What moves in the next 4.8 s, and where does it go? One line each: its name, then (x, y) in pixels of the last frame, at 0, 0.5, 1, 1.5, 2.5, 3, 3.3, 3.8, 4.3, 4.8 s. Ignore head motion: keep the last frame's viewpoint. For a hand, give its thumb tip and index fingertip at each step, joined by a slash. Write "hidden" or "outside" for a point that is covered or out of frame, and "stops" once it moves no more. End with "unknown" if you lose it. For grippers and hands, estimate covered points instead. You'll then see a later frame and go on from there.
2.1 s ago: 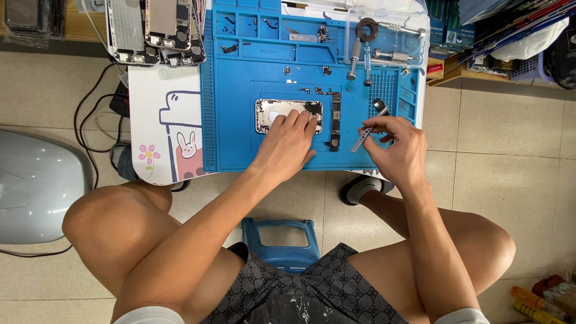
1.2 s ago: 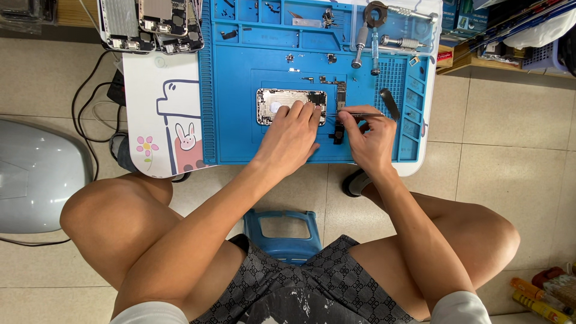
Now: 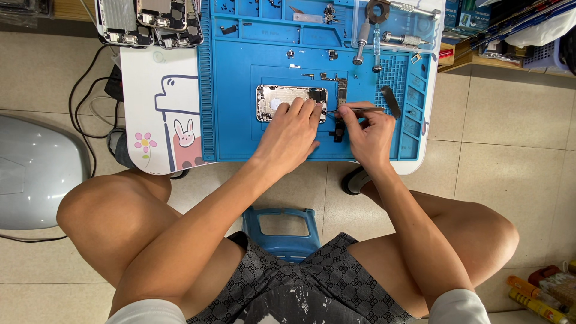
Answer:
metal tweezers: (356, 110) (360, 106) (360, 104) (365, 102) (316, 157) (316, 158) (340, 144) (348, 120) (342, 120) (355, 116)
left hand: (316, 142)/(318, 107) (316, 142)/(319, 107) (316, 143)/(320, 108) (315, 142)/(318, 109) (295, 113)/(296, 116) (300, 110)/(295, 124) (297, 111)/(295, 124) (295, 112)/(293, 120) (297, 124)/(293, 122) (318, 123)/(310, 99)
right hand: (342, 106)/(339, 112) (348, 99)/(341, 109) (348, 97)/(342, 109) (356, 97)/(349, 103) (305, 148)/(301, 145) (305, 149)/(302, 146) (322, 133)/(323, 131) (334, 109)/(335, 111) (329, 110)/(329, 112) (338, 107)/(333, 109)

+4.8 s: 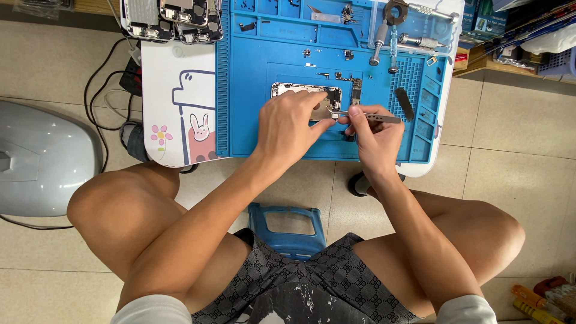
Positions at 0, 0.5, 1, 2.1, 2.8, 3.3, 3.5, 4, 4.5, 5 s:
metal tweezers: (369, 117) (371, 116) (382, 114) (375, 113) (375, 111) (377, 110) (377, 110) (362, 111) (349, 112) (350, 113)
left hand: (331, 123)/(325, 99) (322, 111)/(331, 103) (320, 107)/(332, 100) (324, 116)/(335, 113) (323, 116)/(336, 113) (326, 115)/(339, 107) (327, 116)/(339, 109) (311, 116)/(315, 113) (312, 119)/(310, 122) (304, 118)/(304, 127)
right hand: (352, 107)/(347, 110) (354, 107)/(350, 111) (361, 106)/(359, 107) (356, 107)/(353, 108) (357, 107)/(352, 109) (359, 106)/(353, 110) (359, 107)/(354, 111) (344, 111)/(340, 114) (333, 115)/(329, 116) (334, 116)/(332, 115)

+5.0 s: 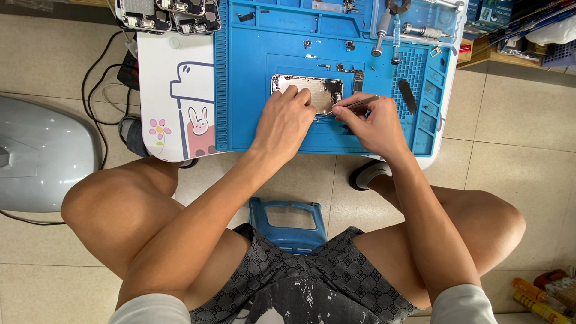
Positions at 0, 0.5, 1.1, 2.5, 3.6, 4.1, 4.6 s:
metal tweezers: (352, 105) (347, 113) (346, 115) (342, 118) (342, 119) (342, 119) (357, 112)
right hand: (336, 109)/(333, 107) (335, 113)/(333, 112) (335, 115)/(332, 115) (330, 117)/(330, 117) (330, 117)/(329, 118) (330, 118)/(329, 119) (343, 109)/(343, 108)

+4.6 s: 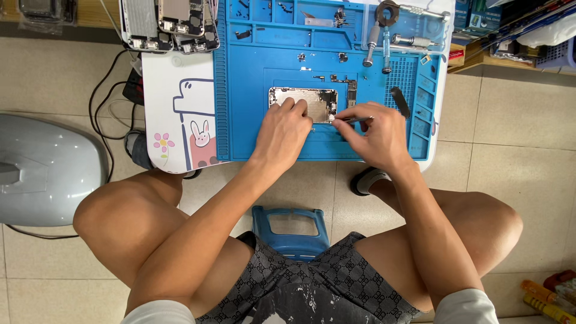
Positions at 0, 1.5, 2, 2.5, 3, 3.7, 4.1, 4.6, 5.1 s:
metal tweezers: (351, 120) (383, 104) (383, 104) (383, 104) hidden hidden hidden hidden hidden
silver precision screwdriver with grey grip: (372, 44) (372, 44) (373, 37) (397, 62) (356, 96) (353, 95) stops
left hand: (300, 121)/(302, 130) (331, 131)/(326, 107) (335, 133)/(324, 101) (332, 135)/(329, 105) (332, 140)/(329, 110) stops
right hand: (337, 118)/(337, 117) (379, 81)/(388, 53) (373, 60)/(365, 45) (395, 54)/(394, 55) (352, 89)/(358, 93) (348, 87)/(355, 90) (350, 86)/(355, 90) (345, 86)/(353, 90) (352, 87)/(352, 81)

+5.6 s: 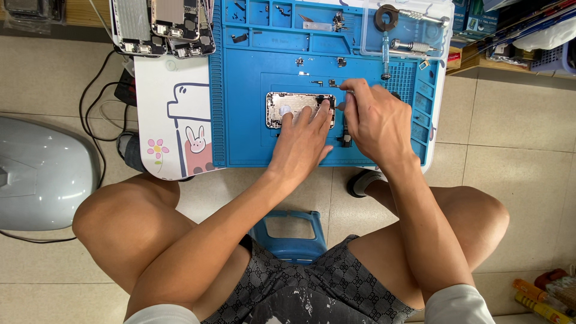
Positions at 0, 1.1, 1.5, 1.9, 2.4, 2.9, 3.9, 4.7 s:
silver precision screwdriver with grey grip: (344, 103) (345, 101) (345, 101) (345, 101) (345, 100) (347, 102) (361, 101) (388, 47)
right hand: (352, 93)/(346, 90) (354, 96)/(344, 88) (352, 96)/(343, 88) (353, 92)/(347, 90) (351, 94)/(345, 90) (356, 96)/(349, 86) (351, 101)/(356, 88) (385, 39)/(387, 38)

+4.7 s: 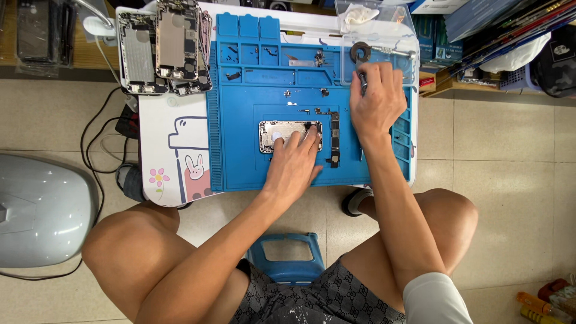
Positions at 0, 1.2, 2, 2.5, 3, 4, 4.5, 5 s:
metal tweezers: hidden hidden (381, 133) (345, 132) (342, 133) stops
right hand: (360, 72)/(361, 72) (361, 136)/(358, 129) (370, 130)/(367, 131) (334, 129)/(335, 128) (333, 130)/(333, 129) stops

